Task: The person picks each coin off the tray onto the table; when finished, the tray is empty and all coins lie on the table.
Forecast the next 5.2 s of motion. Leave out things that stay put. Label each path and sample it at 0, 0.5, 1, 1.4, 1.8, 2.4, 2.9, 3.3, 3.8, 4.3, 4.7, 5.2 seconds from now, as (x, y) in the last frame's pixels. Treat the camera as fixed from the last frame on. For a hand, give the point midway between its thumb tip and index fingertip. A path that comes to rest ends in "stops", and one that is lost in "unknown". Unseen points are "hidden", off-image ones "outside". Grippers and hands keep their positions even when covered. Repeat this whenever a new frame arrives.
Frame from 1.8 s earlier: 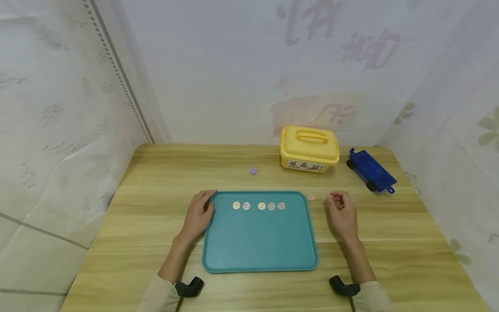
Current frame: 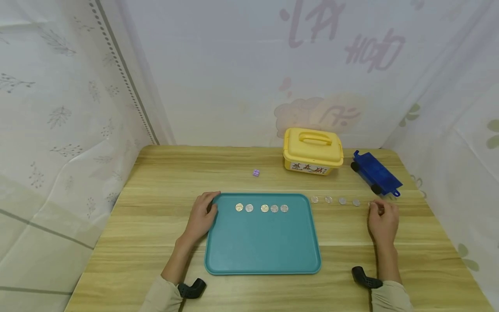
silver coin: (285, 208) (285, 208) (285, 208) (285, 208) (285, 208) (285, 208) (284, 208) (284, 208) (284, 208) (289, 205) (314, 204) (319, 207)
right hand: (371, 203) (374, 204) (344, 199) (317, 199) (293, 204) (277, 208) (279, 209) (277, 209) (276, 210) (282, 203) (307, 204) (314, 208)

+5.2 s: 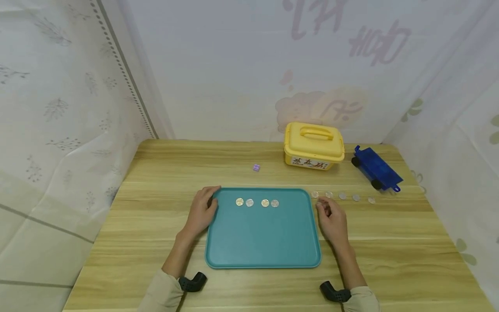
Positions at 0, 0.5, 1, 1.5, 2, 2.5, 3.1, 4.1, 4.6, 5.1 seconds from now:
right hand: (314, 204) (313, 205) (313, 205) (314, 203) (315, 204) (309, 204) (278, 206) (268, 204) stops

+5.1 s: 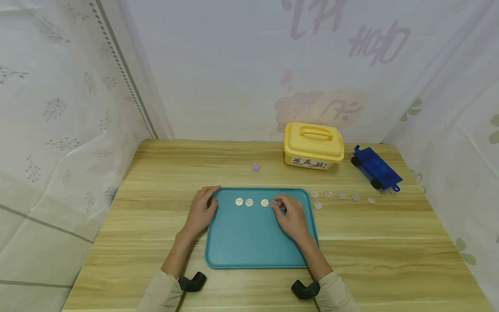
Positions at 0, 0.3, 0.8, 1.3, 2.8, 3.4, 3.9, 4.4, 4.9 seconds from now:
silver coin: (274, 203) (275, 203) (274, 203) (274, 203) (315, 199) (329, 203) stops
right hand: (267, 205) (267, 206) (267, 206) (268, 205) (312, 199) (328, 202) (329, 204) (328, 205) (332, 203)

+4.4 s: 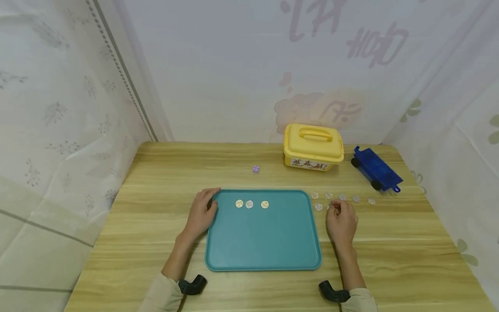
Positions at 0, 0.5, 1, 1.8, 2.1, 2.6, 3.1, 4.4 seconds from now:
right hand: (329, 206) (332, 204) (332, 205) (301, 203) (283, 204) (259, 205) stops

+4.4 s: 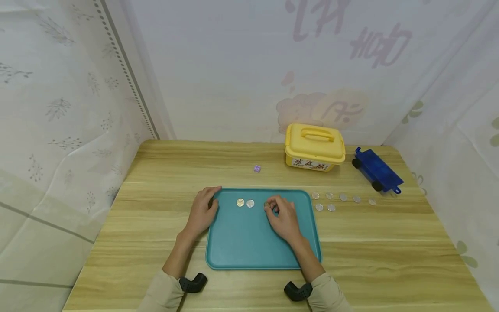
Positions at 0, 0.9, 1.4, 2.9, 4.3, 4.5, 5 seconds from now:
gold coin: (267, 205) (270, 204) (297, 200) (344, 206) stops
right hand: (261, 207) (264, 204) (292, 198) (342, 206) (345, 206) (344, 206) (339, 204)

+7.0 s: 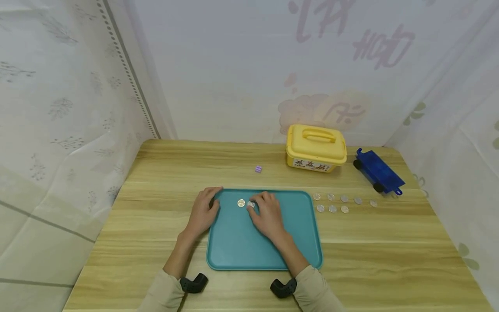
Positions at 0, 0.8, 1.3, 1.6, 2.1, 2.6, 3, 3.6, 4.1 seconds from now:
silver coin: (251, 205) (253, 205) (255, 204) (253, 204) (254, 203) (286, 199) (309, 198) (337, 205) (359, 211)
right hand: (243, 205) (248, 206) (247, 206) (247, 206) (248, 206) (281, 198) (305, 198) (335, 205) (357, 210)

